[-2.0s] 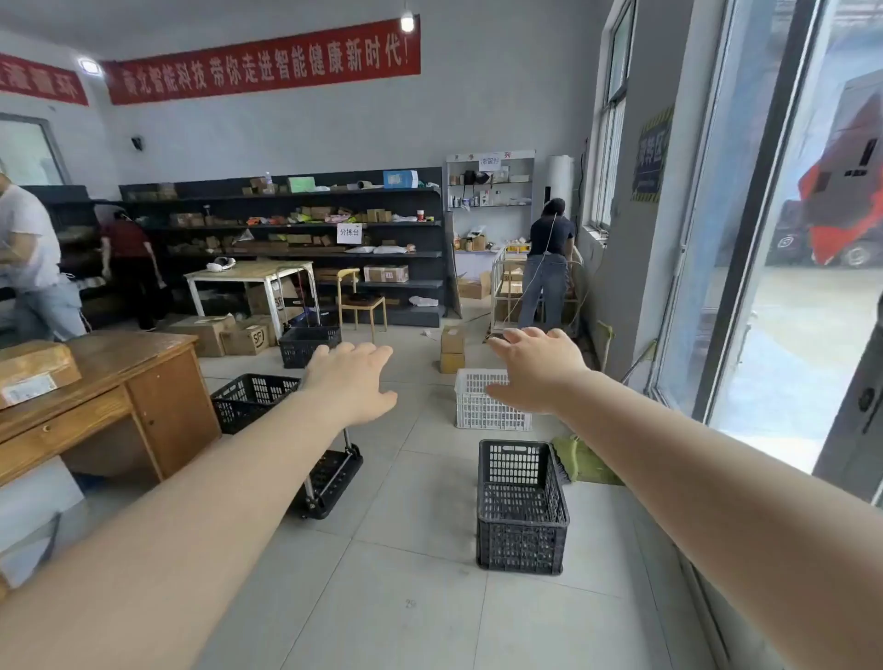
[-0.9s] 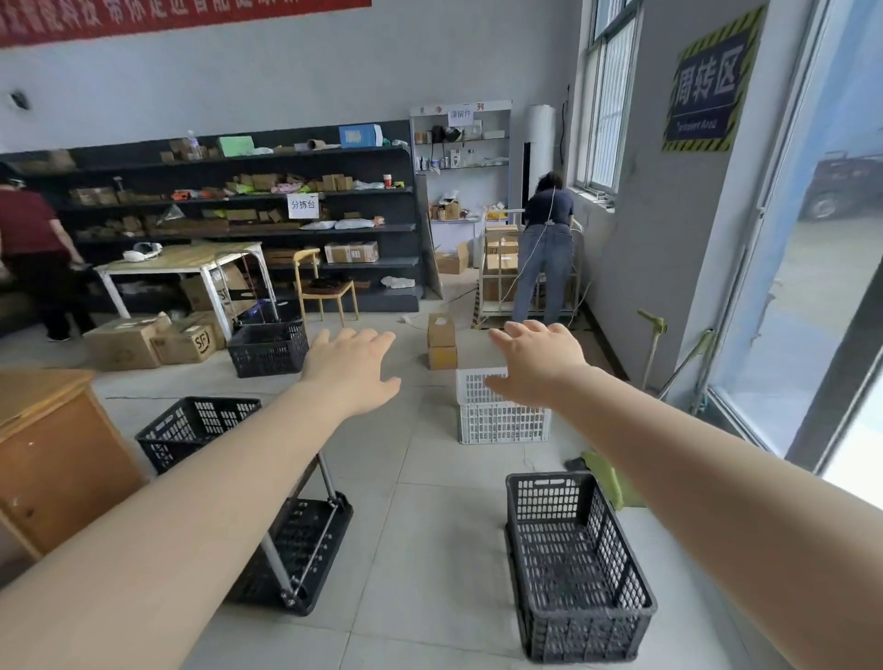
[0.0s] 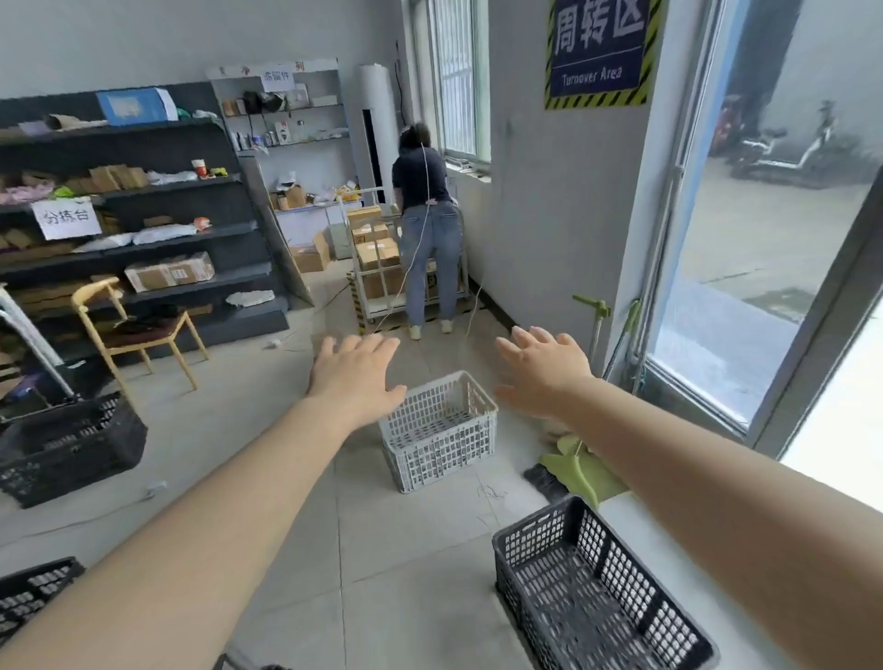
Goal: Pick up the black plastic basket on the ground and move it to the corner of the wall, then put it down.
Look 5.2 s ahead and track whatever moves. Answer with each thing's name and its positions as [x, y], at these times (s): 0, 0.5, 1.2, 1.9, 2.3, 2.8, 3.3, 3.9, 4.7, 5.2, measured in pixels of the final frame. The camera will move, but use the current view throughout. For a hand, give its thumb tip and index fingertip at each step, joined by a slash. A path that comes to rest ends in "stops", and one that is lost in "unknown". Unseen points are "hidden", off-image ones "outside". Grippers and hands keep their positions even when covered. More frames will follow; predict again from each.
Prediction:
black plastic basket: [593, 597] [593, 597] [593, 597] [593, 597] [593, 597] [591, 606] [590, 604] [584, 541] [615, 518] [731, 605]
left hand: [408, 379]/[396, 327] [491, 321]/[490, 292] [590, 353]/[602, 337] [565, 488]/[571, 480] [546, 521]/[553, 507] [545, 522]/[544, 526] [541, 521]/[538, 526] [554, 453]/[545, 462] [601, 407]/[585, 409] [729, 450]/[703, 456]
right hand: [488, 382]/[494, 330] [554, 341]/[570, 309] [666, 404]/[704, 394] [638, 592]/[672, 601] [633, 669]/outside outside outside [679, 642]/[655, 640] [746, 659]/[696, 657] outside

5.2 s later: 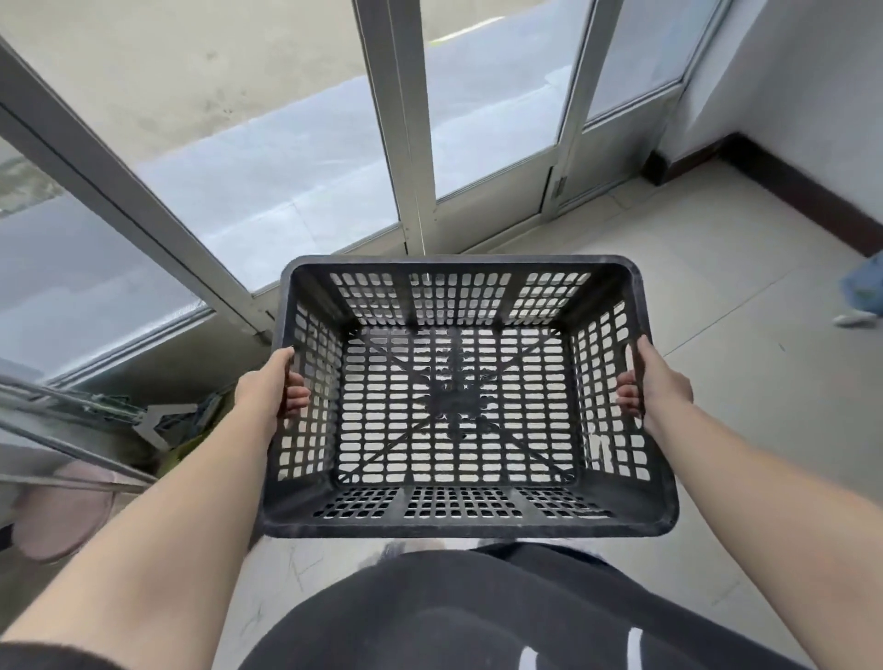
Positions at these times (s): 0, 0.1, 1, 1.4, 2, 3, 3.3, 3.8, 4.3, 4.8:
black plastic basket: [461, 397] [477, 375] [609, 204] [695, 146] [758, 87] [860, 58] [830, 95] [780, 169] [769, 185] [790, 164]
left hand: [297, 348]/[302, 378] [315, 320]/[321, 350] [498, 121]/[494, 145] [589, 62]/[587, 87] [676, 20]/[666, 44] [793, 8]/[786, 19] [771, 51]/[766, 61] [732, 126]/[726, 137] [728, 141]/[721, 156] [763, 124]/[756, 124]
right hand: [638, 335]/[621, 380] [658, 321]/[636, 364] [801, 215]/[753, 247] outside/[834, 185] outside/[881, 125] outside outside [861, 202]/[838, 206] [848, 217]/[824, 224] [852, 182]/[861, 188]

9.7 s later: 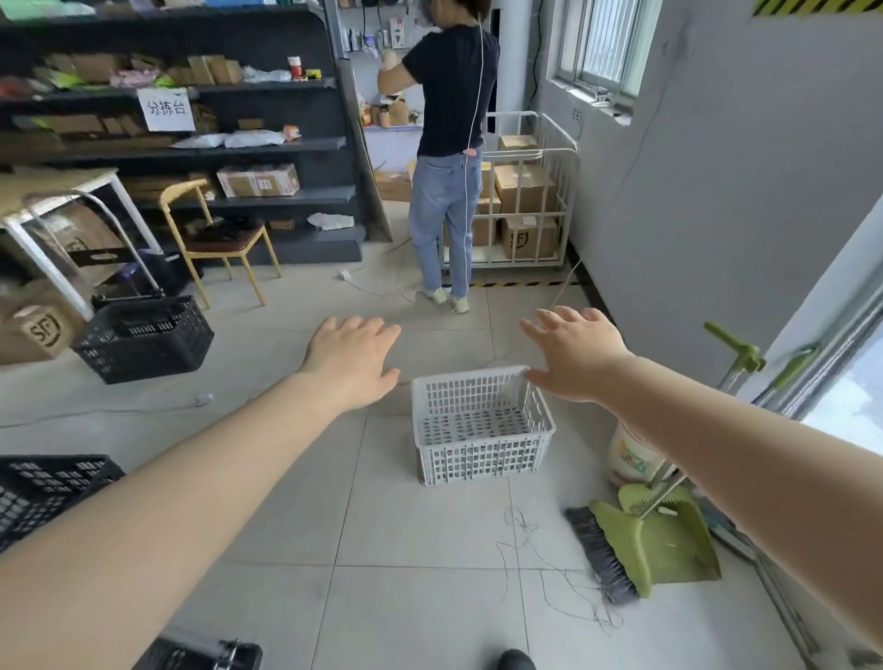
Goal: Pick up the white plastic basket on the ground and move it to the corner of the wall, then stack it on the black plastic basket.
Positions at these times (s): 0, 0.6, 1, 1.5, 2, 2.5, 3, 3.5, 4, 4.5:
white plastic basket: [481, 426] [481, 426] [481, 426] [481, 426] [481, 426] [481, 426] [480, 425] [476, 422] [484, 355] [521, 300]
left hand: [399, 361]/[398, 317] [425, 310]/[418, 291] [433, 287]/[429, 274] [430, 330]/[424, 323] [436, 391]/[427, 385] [421, 416]/[406, 411] [419, 409]/[425, 419] [418, 406]/[422, 411] [414, 330]/[421, 337] [444, 252]/[453, 271]
right hand: [517, 366]/[517, 311] [525, 303]/[523, 271] [514, 280]/[514, 260] [529, 323]/[529, 314] [525, 382]/[531, 379] [530, 404]/[543, 402] [531, 394]/[529, 407] [530, 387]/[530, 399] [551, 315]/[550, 330] [608, 269]/[599, 288]

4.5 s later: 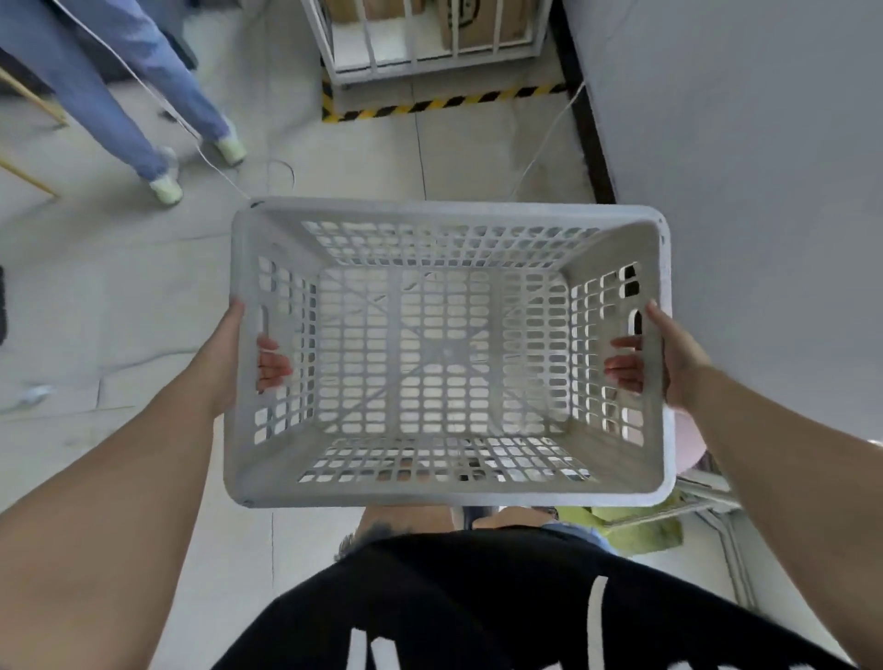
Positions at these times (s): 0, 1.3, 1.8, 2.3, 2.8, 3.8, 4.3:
white plastic basket: [447, 354] [575, 597] outside outside outside outside outside
left hand: [236, 295]/[273, 348] [652, 356]/[580, 377] outside outside outside outside unknown
right hand: [643, 301]/[614, 349] outside outside outside outside unknown

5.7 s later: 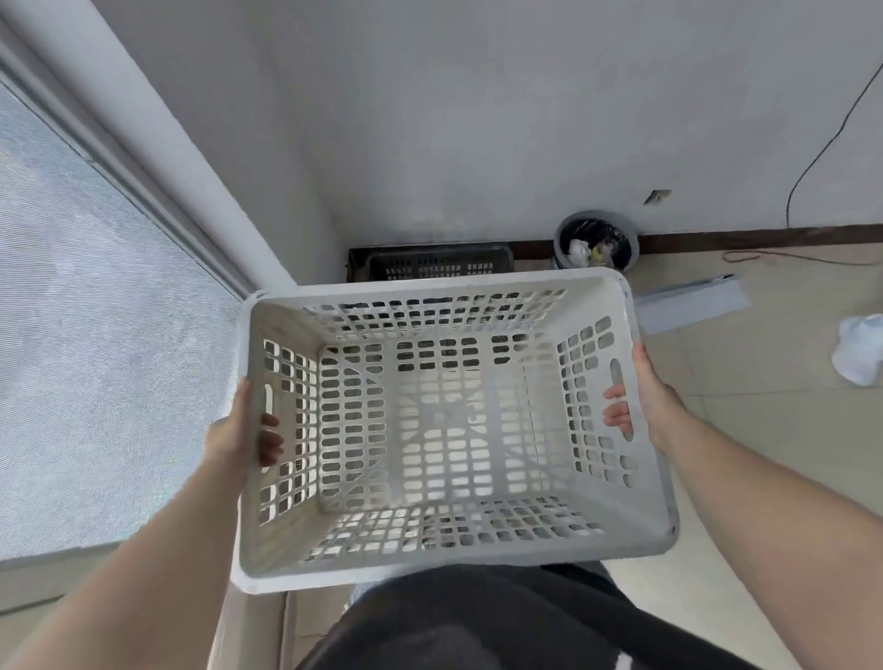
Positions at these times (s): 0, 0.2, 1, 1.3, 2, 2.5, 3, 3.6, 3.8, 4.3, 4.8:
white plastic basket: [447, 426] [441, 351] [442, 225] [438, 232] [436, 243] [435, 238] [442, 234] [440, 239] [441, 239] [439, 242] [437, 211]
left hand: [245, 376]/[276, 424] [256, 311]/[284, 359] [327, 220]/[336, 245] [332, 233]/[347, 255] [336, 238]/[351, 262] [336, 237]/[351, 262] [344, 237]/[355, 260] [341, 236]/[353, 257] [340, 235]/[353, 260] [345, 238]/[354, 261] [365, 150]/[358, 147]
right hand: [630, 338]/[604, 400] [610, 283]/[586, 344] [551, 192]/[542, 231] [529, 194]/[526, 238] [532, 216]/[524, 248] [523, 202]/[523, 244] [526, 194]/[530, 243] [536, 213]/[527, 245] [537, 213]/[528, 244] [533, 211]/[531, 248] [511, 147]/[524, 145]

